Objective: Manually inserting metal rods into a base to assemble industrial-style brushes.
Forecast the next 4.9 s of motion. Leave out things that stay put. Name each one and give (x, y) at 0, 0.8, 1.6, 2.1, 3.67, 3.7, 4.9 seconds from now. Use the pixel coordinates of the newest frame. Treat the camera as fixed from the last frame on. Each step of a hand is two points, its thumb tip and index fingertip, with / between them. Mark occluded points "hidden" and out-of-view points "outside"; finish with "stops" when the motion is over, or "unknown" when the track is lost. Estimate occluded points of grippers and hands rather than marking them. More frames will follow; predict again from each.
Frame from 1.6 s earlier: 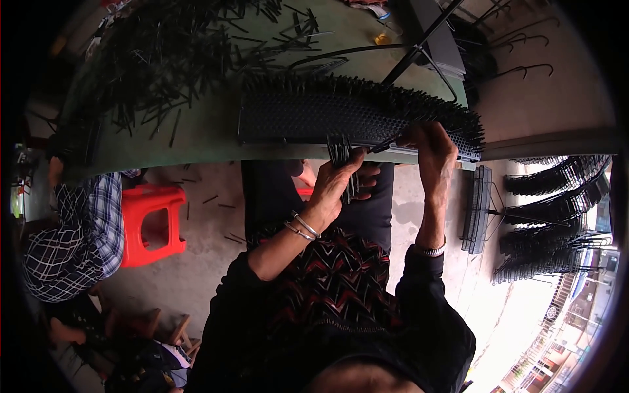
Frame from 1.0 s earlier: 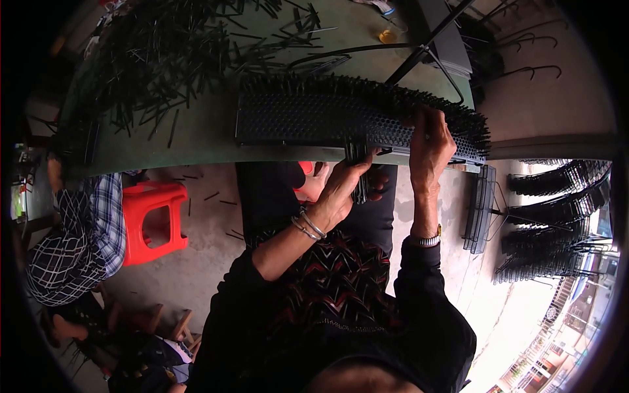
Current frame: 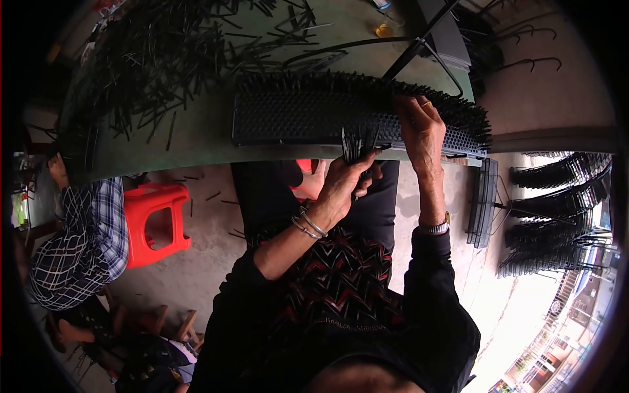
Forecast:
small bundle of thin black rods: (357, 153) (354, 152) (357, 155) (358, 159) (345, 148) stops
left hand: (373, 154)/(381, 156) (371, 149)/(377, 152) (375, 150)/(382, 154) (377, 160)/(382, 166) (358, 146)/(367, 147) stops
right hand: (403, 106)/(400, 96) (407, 128)/(405, 125) (404, 113)/(406, 100) (389, 144)/(385, 145) (389, 92)/(388, 84) (388, 90)/(387, 82) (403, 90)/(408, 86)

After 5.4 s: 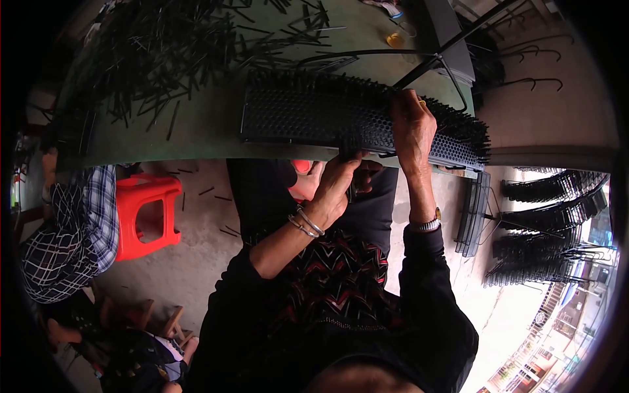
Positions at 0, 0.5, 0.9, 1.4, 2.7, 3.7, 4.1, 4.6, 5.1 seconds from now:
left hand: (361, 151)/(369, 154) (365, 150)/(370, 156) (371, 153)/(375, 157) (359, 146)/(367, 151) (358, 150)/(365, 154) (368, 149)/(377, 159) (348, 141)/(360, 151) (357, 151)/(367, 156) (353, 150)/(362, 153)
right hand: (399, 99)/(401, 97) (388, 100)/(390, 93) (379, 138)/(377, 139) (419, 125)/(422, 121) (381, 92)/(384, 86) (375, 150)/(370, 144) (413, 114)/(409, 112) (400, 95)/(401, 94) (394, 100)/(394, 93)

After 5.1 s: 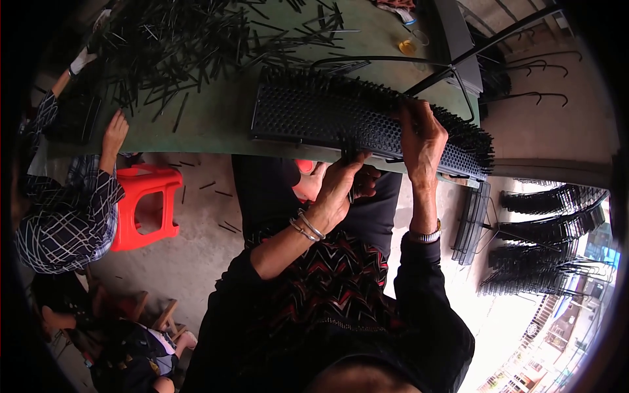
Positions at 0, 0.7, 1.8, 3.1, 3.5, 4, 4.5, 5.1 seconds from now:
small bundle of thin black rods: (350, 151) (354, 150) (353, 148) (355, 149) (352, 150) (356, 150) (357, 152) (338, 145)
left hand: (362, 154)/(370, 158) (362, 151)/(371, 160) (364, 148)/(373, 157) (363, 152)/(372, 159) (362, 149)/(371, 156) (367, 147)/(374, 156) (367, 147)/(374, 161) (348, 141)/(355, 159)
right hand: (406, 108)/(407, 101) (405, 109)/(404, 100) (391, 113)/(393, 105) (405, 106)/(408, 103) (383, 99)/(383, 93) (377, 131)/(372, 125) (376, 142)/(374, 141) (400, 122)/(399, 122)

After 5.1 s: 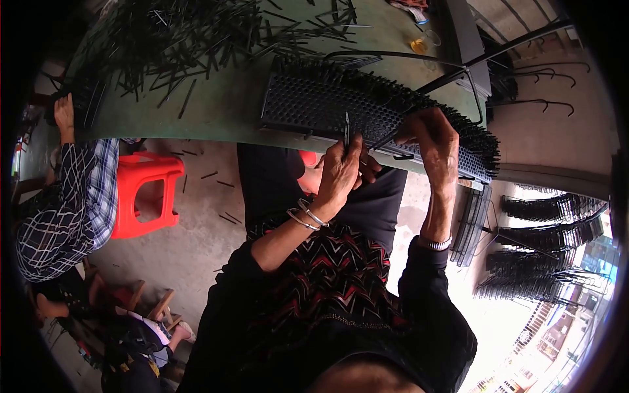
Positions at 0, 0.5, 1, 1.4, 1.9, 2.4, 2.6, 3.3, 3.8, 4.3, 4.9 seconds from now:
small bundle of thin black rods: (348, 139) (355, 141) (359, 141) (364, 140) (365, 151) (364, 143) (365, 141) (368, 142) (369, 141) (373, 154) hidden
thin black rod: (385, 140) (400, 105) hidden hidden hidden hidden hidden hidden hidden hidden hidden
left hand: (358, 134)/(364, 153) (361, 139)/(374, 151) (363, 138)/(375, 152) (366, 136)/(378, 148) (358, 134)/(370, 156) (359, 143)/(370, 153) (361, 144)/(373, 155) (364, 143)/(373, 160) (363, 139)/(378, 155) (369, 142)/(384, 167) (332, 138)/(348, 155)
right hand: (412, 119)/(410, 118) (412, 96)/(413, 93) (389, 88)/(392, 81) (392, 103)/(398, 92) (390, 130)/(386, 127) (410, 97)/(415, 95) (408, 96)/(413, 95) (393, 93)/(394, 88) (389, 113)/(392, 97) (385, 133)/(383, 132) (402, 97)/(405, 95)

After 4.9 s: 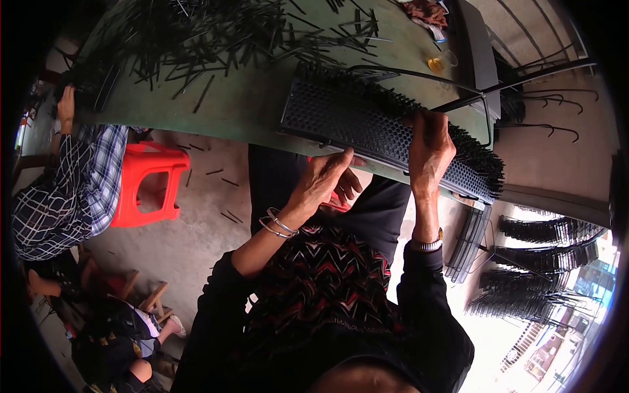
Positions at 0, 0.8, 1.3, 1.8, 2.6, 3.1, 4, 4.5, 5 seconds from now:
thick bundle of thin black rods: hidden hidden hidden (264, 32) (313, 52) (317, 53) (271, 10) (278, 28) (286, 32)
left hand: (350, 149)/(362, 167) (252, 72)/(231, 57) (283, 35)/(237, 25) (284, 39)/(249, 27) (302, 76)/(305, 37) (307, 69)/(303, 47) (283, 14)/(278, 11) (291, 39)/(274, 26) (296, 45)/(288, 40)
right hand: (420, 115)/(423, 114) (409, 109)/(410, 100) (403, 120)/(399, 108) (359, 139)/(355, 129) (334, 155)/(331, 146) (327, 159)/(325, 151) (285, 17)/(309, 6) (269, 4)/(275, 6) outside/(279, 8)

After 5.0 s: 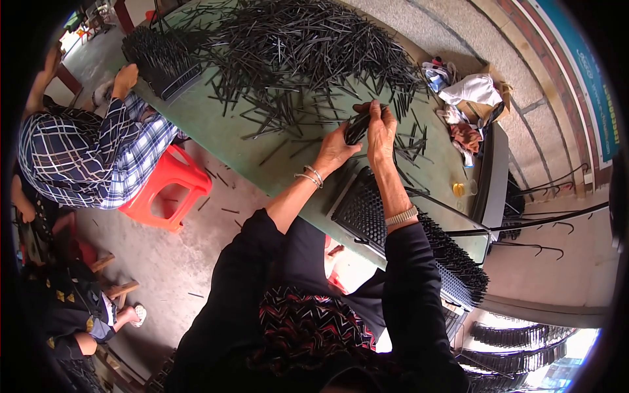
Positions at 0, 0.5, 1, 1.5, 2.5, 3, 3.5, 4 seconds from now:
thick bundle of thin black rods: (358, 129) (342, 125) (333, 117) (326, 145) (317, 152) (386, 244) (388, 264) (383, 264)
left hand: (359, 142)/(353, 132) (345, 103)/(350, 108) (347, 126)/(344, 122) (343, 149)/(328, 130) (322, 132)/(324, 137) (400, 249)/(403, 242) (401, 269)/(402, 268) (397, 269)/(397, 267)
right hand: (375, 100)/(363, 107) (364, 93)/(360, 103) (355, 87)/(345, 94) (330, 124)/(321, 126) (401, 172)/(383, 155) (416, 241)/(414, 226) (410, 260)/(409, 260) (412, 263)/(409, 257)

